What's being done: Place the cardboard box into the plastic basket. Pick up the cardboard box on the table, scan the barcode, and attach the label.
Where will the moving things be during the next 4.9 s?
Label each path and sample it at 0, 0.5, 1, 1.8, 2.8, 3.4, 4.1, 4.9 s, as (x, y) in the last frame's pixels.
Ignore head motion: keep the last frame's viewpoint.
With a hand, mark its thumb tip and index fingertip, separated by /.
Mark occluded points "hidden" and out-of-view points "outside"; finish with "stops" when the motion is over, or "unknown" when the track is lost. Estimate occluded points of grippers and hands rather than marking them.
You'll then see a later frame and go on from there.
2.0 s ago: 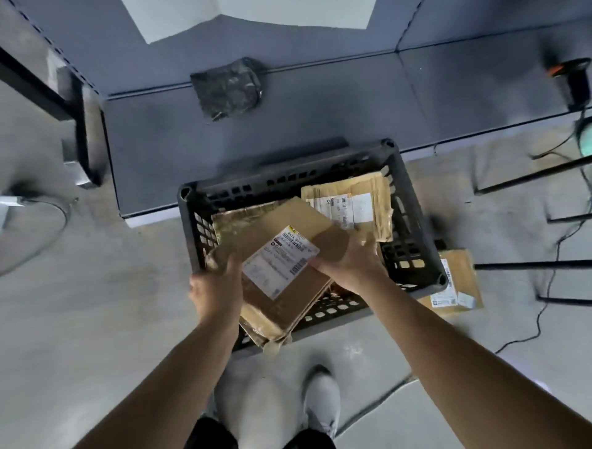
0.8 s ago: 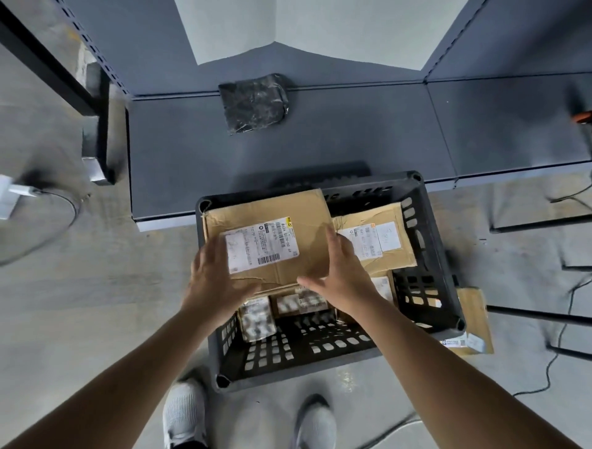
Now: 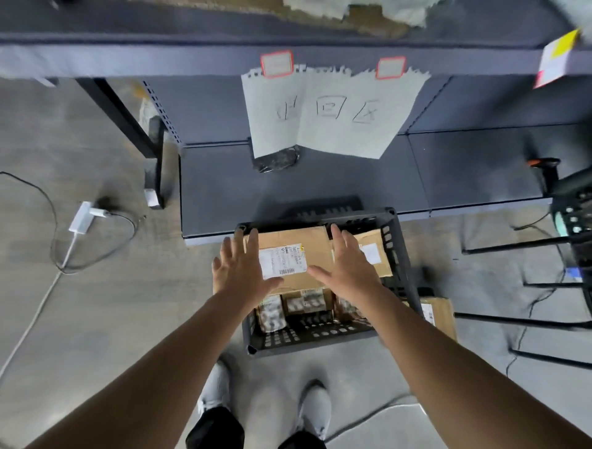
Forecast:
left hand: (281, 278)/(251, 225) (167, 347)/outside unknown
right hand: (305, 266)/(333, 222) (263, 266)/(328, 142) unknown

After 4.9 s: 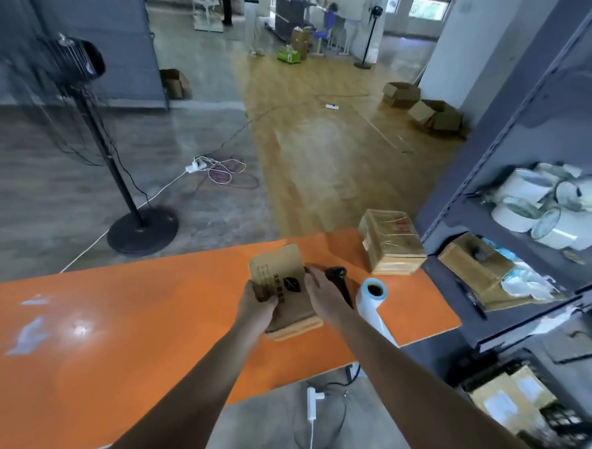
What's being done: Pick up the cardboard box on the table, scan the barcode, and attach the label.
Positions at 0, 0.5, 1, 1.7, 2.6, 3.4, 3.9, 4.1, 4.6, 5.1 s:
cardboard box with leaf logo: (285, 291) (266, 297) (283, 307) (288, 310) stops
black handheld barcode scanner: (340, 285) (340, 285) (340, 285) (342, 290) (334, 272) (298, 288) (315, 287) (334, 285) (342, 297) (349, 307)
left hand: (275, 294)/(260, 279) (281, 296)/(243, 292) (269, 325)/(260, 304) (308, 305)/(291, 270) (291, 309)/(271, 279) (272, 323)/(253, 291) (284, 319)/(268, 287) (291, 312)/(275, 283) (323, 301)/(304, 273) (352, 302)/(329, 277)
right hand: (306, 273)/(303, 266) (278, 304)/(284, 287) (295, 316)/(311, 285) (339, 286)/(345, 282) (323, 273)/(331, 279) (290, 287)/(294, 298) (306, 286)/(314, 293) (323, 285)/(327, 289) (334, 300)/(336, 301) (353, 285)/(353, 282)

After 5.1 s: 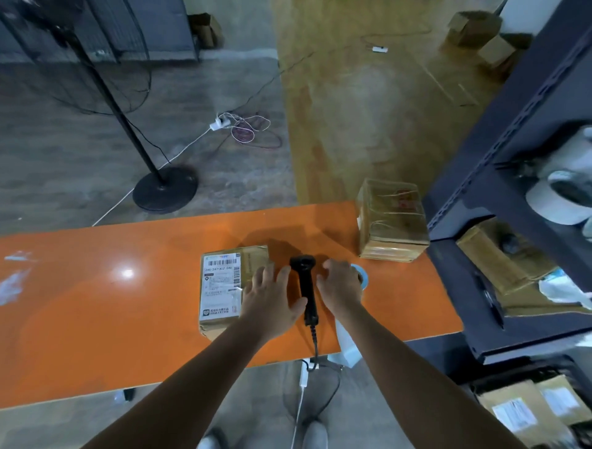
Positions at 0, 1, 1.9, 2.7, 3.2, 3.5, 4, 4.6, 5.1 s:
label roll with blue backing strip: (356, 279) (300, 255) (268, 244) (272, 245) (285, 251) (311, 252) (351, 275) (338, 284) (341, 284)
small white sticker label: hidden hidden (262, 245) (271, 245) (280, 258) (303, 260) (326, 272) (313, 276) (254, 270)
left hand: (305, 295)/(287, 261) (295, 276)/(281, 231) (255, 257)/(256, 217) (257, 230)/(258, 231) (264, 245)/(268, 250) (284, 249)/(287, 249) (308, 264)/(312, 264) (296, 269)/(300, 267) (237, 267)/(238, 262)
right hand: (323, 271)/(325, 267) (305, 262)/(312, 241) (281, 239)/(279, 229) (286, 238)/(284, 243) (296, 241)/(301, 234) (319, 248)/(328, 239) (350, 270)/(354, 265) (335, 267)/(336, 271) (275, 261)/(270, 266)

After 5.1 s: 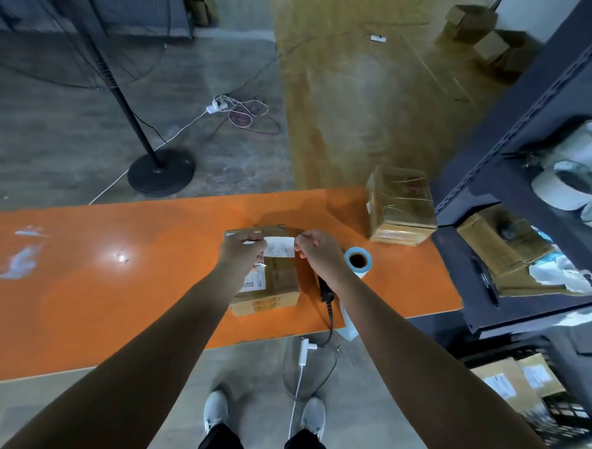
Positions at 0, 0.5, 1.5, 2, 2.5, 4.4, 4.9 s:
cardboard box with leaf logo: (263, 270) (263, 270) (260, 265) (262, 266) (261, 266) (282, 236) (284, 261)
small white sticker label: (279, 246) (269, 266) (273, 279) (274, 280) (272, 279) (298, 249) (292, 276)
left hand: (264, 243)/(265, 238) (256, 268)/(253, 263) (266, 275)/(226, 256) (267, 269)/(229, 268) (268, 285)/(229, 262) (295, 248)/(248, 234) unknown
right hand: (299, 238)/(294, 243) (283, 254)/(283, 260) (286, 266)/(296, 244) (277, 263)/(290, 254) (280, 274)/(286, 258) (297, 247)/(305, 234) (301, 284)/(306, 267)

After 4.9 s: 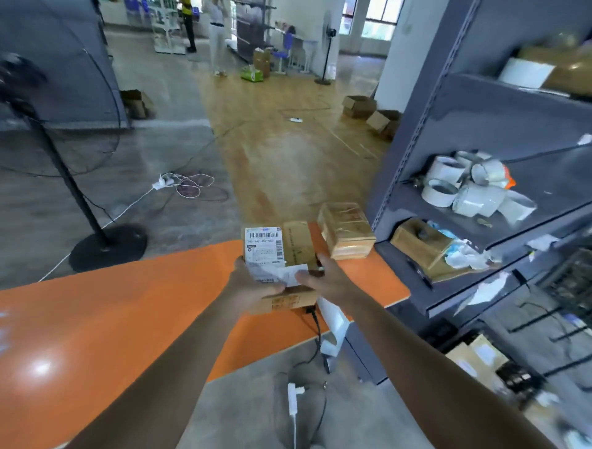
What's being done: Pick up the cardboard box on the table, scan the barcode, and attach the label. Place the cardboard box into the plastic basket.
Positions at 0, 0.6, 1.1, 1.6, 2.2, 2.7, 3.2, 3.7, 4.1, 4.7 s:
cardboard box with leaf logo: (280, 265) (412, 366) outside outside outside outside outside (561, 376) (496, 389) (480, 397)
small white sticker label: (289, 275) (428, 402) outside outside outside outside outside outside (536, 413) (514, 427)
right hand: (296, 279)/(297, 266) (450, 387)/(464, 373) outside outside outside outside outside outside (542, 396)/(529, 379) (525, 389)/(502, 381)

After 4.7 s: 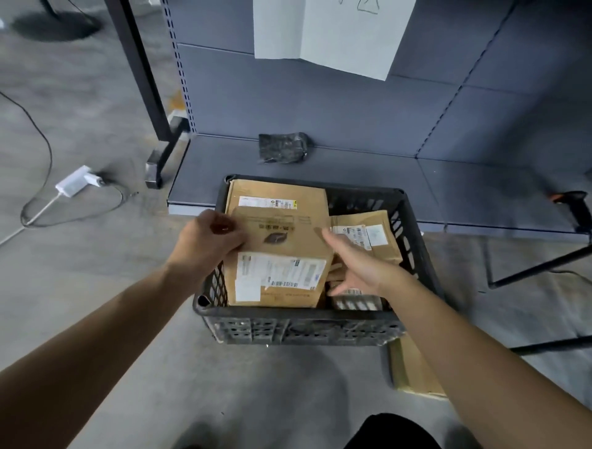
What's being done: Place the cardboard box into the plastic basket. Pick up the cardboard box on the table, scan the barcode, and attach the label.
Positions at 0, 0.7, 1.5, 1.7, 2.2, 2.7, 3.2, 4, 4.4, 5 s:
cardboard box with leaf logo: (278, 259) (267, 280) (280, 279) (277, 279) (277, 279) (277, 279) (277, 279) hidden hidden hidden
left hand: (245, 235)/(235, 227) (255, 287)/(250, 261) (277, 264)/(250, 225) (315, 199)/(252, 138) unknown
right hand: (318, 231)/(315, 233) (286, 280)/(300, 275) (307, 239)/(327, 238) (354, 163)/(378, 175) unknown

